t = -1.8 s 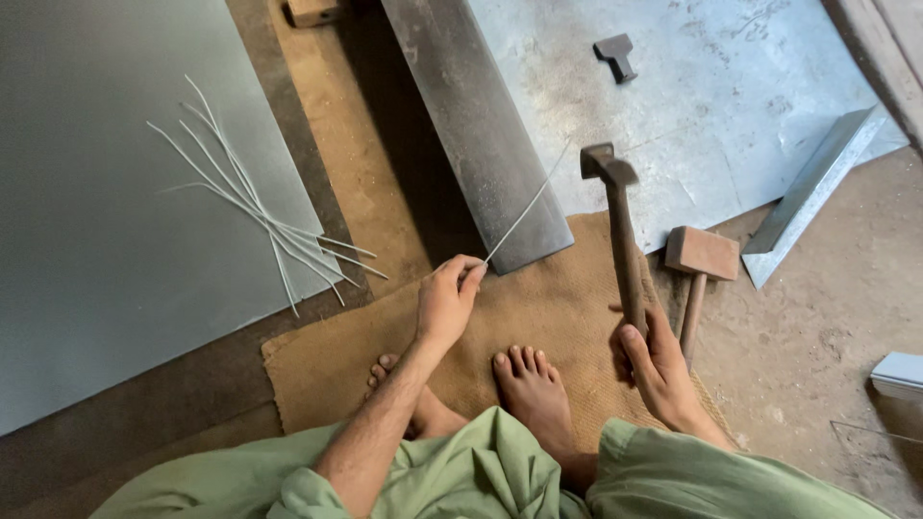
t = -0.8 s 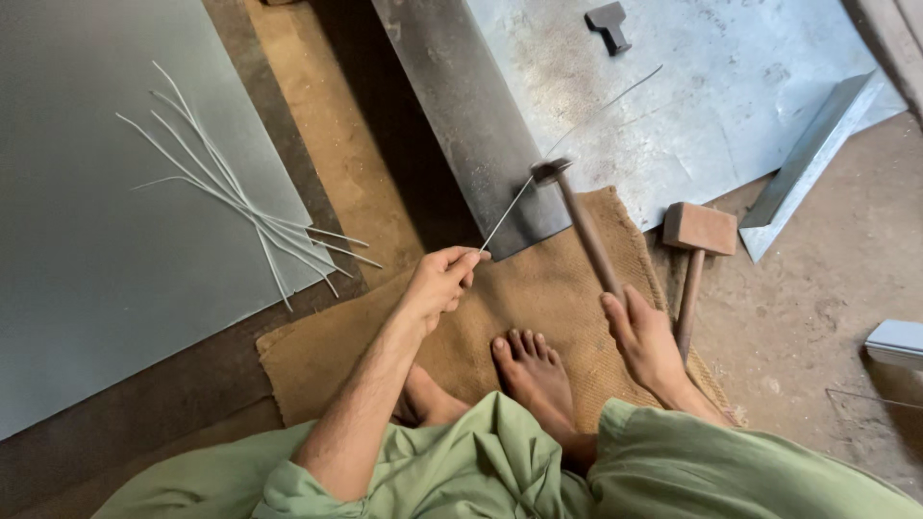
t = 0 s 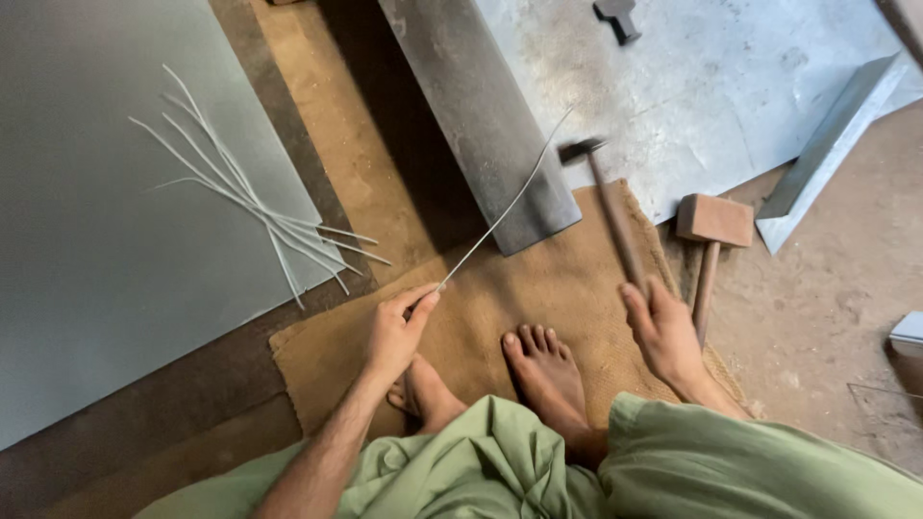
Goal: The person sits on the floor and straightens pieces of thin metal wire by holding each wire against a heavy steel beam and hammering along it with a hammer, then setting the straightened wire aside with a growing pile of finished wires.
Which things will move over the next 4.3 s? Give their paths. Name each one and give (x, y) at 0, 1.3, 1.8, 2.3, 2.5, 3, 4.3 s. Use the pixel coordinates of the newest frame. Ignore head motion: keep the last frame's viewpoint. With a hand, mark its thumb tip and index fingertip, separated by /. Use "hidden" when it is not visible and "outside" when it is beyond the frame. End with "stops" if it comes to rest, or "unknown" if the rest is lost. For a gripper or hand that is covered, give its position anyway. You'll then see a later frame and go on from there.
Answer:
metal hammer with wooden handle: (613, 222) (650, 217) (625, 236) (638, 249) (612, 251) (618, 254) (585, 243)
thin metal wire: (509, 209) (469, 290) (466, 289) (519, 267) (514, 253) (498, 244) (531, 187)
left hand: (434, 298)/(435, 285) (349, 398)/(357, 376) (353, 432)/(364, 391) (416, 357)/(419, 345) (413, 339)/(418, 329) (406, 328)/(409, 311) (460, 290)/(469, 287)
right hand: (626, 291)/(633, 311) (652, 306)/(659, 317) (636, 307)/(652, 305) (649, 316)/(662, 325) (638, 315)/(654, 321) (623, 336)/(636, 340) (606, 319)/(627, 330)

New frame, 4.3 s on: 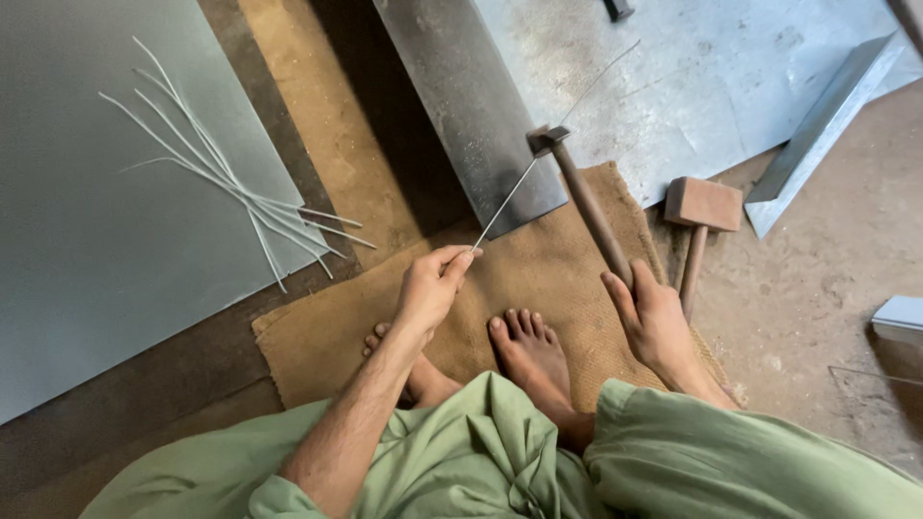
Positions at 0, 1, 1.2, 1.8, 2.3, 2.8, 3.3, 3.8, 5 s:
metal hammer with wooden handle: (587, 211) (555, 239) (562, 240) (565, 243) (567, 267) (580, 247) (563, 249) (582, 246) (596, 228)
thin metal wire: (537, 159) (526, 155) (528, 169) (521, 171) (534, 169) (532, 180) (520, 204) (490, 241) (484, 247)
left hand: (470, 257)/(478, 254) (471, 258)/(477, 256) (461, 298)/(465, 288) (484, 259)/(485, 260) (491, 252)/(488, 260) (470, 301)/(472, 296) (467, 323)/(471, 325) (467, 284)/(471, 272) (421, 324)/(420, 312)
right hand: (606, 281)/(625, 291) (583, 303)/(598, 304) (589, 304)/(605, 305) (586, 307)/(599, 309) (585, 326)/(601, 328) (599, 311)/(615, 318) (590, 308)/(606, 309) (600, 311)/(618, 318) (609, 294)/(623, 303)

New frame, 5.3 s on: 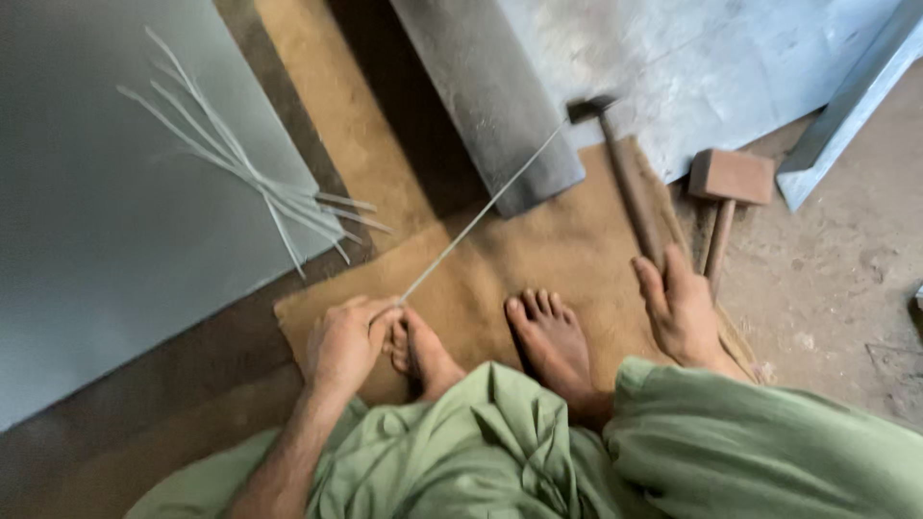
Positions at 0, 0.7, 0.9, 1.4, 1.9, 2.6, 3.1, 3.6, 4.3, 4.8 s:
metal hammer with wooden handle: (625, 185) (641, 182) (624, 169) (617, 172) (650, 166) (598, 188) (592, 187) (580, 226) (578, 131) (554, 139)
thin metal wire: (480, 216) (463, 227) (464, 227) (456, 230) (451, 227) (458, 223) (466, 225) (448, 181) (514, 162) (518, 163)
left hand: (395, 308)/(396, 298) (363, 330)/(371, 309) (367, 327)/(377, 314) (360, 339)/(376, 333) (357, 328)/(371, 325) (364, 326)/(366, 315) (392, 323)/(400, 313) (409, 304)/(414, 292) (541, 223)/(543, 227) (543, 222)/(544, 217)
right hand: (635, 265)/(650, 272) (638, 260)/(652, 269) (638, 249)/(649, 260) (632, 260)/(650, 266) (651, 265)/(658, 278) (620, 258)/(641, 266) (611, 258)/(630, 269) (609, 291)/(630, 299) (599, 210)/(611, 225) (583, 200)/(595, 219)

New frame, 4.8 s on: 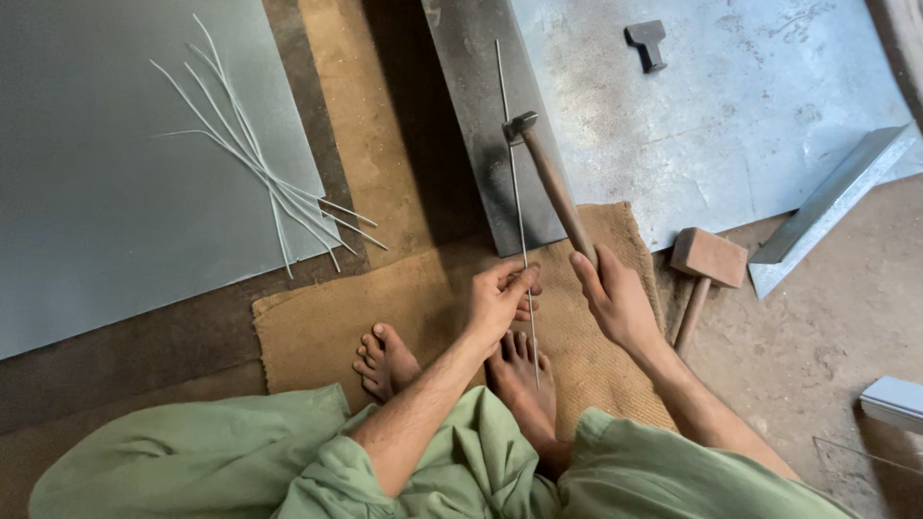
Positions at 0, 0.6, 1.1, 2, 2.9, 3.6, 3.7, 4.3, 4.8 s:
metal hammer with wooden handle: (557, 196) (578, 245) (573, 188) (574, 138) (570, 159) (569, 205) (558, 216) (554, 236) (562, 208)
thin metal wire: (518, 212) (516, 219) (526, 254) (525, 261) (522, 251) (519, 213) (519, 209) (514, 215) (504, 160)
left hand: (533, 272)/(534, 267) (528, 281)/(531, 278) (537, 311)/(541, 307) (537, 322)/(529, 318) (535, 307)/(529, 310) (527, 268)/(530, 266) (527, 263)/(531, 261) (530, 334)/(535, 327) (533, 261)/(540, 265)
right hand: (575, 258)/(583, 278) (591, 312)/(592, 327) (587, 257)/(599, 273) (586, 204)/(599, 224) (584, 228)/(601, 242) (584, 276)/(601, 288) (585, 283)/(601, 292) (578, 300)/(593, 304) (584, 272)/(591, 286)

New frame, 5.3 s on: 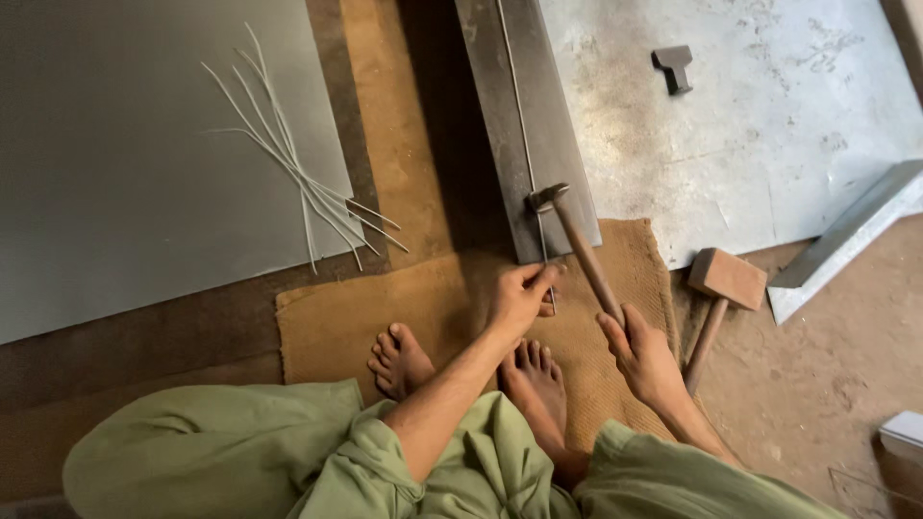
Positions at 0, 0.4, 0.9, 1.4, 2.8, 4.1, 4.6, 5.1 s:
metal hammer with wooden handle: (581, 252) (599, 271) (596, 256) (582, 212) (590, 211) (591, 231) (587, 272) (586, 265)
thin metal wire: (526, 151) (535, 171) (536, 171) (543, 183) (538, 176) (542, 165) (542, 168) (541, 192)
left hand: (552, 271)/(559, 273) (557, 268)/(565, 271) (560, 287)/(559, 264) (564, 310)/(567, 286) (553, 291)/(561, 274) (552, 281)/(557, 270) (553, 279)/(556, 270) (549, 322)/(557, 311)
right hand: (604, 327)/(614, 344) (619, 345)/(631, 361) (618, 326)/(636, 341) (607, 275)/(626, 289) (610, 287)/(621, 245) (614, 310)/(624, 271) (617, 346)/(625, 303) (612, 343)/(619, 302)

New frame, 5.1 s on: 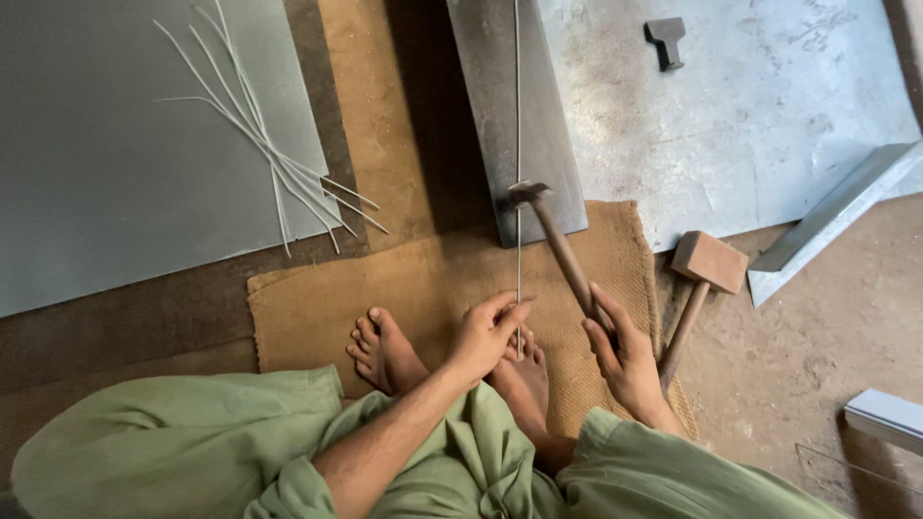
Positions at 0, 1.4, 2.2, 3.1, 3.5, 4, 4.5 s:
metal hammer with wooden handle: (562, 252) (564, 242) (571, 196) (572, 110) (573, 167) (581, 207) (583, 211)
thin metal wire: (518, 176) (513, 178) (518, 220) (519, 254) (598, 243) (590, 231) (590, 231)
left hand: (524, 311)/(533, 299) (517, 265)/(525, 253) (524, 296)/(526, 296) (518, 325)/(525, 323) (594, 296)/(574, 259) (319, 172)/(292, 188) (317, 164)/(307, 176)
right hand: (587, 331)/(595, 290) (592, 321)/(600, 282) (592, 278)/(605, 235) (594, 186)/(603, 145) (601, 232)/(607, 193) (598, 276)/(609, 236) (591, 285)/(604, 246)

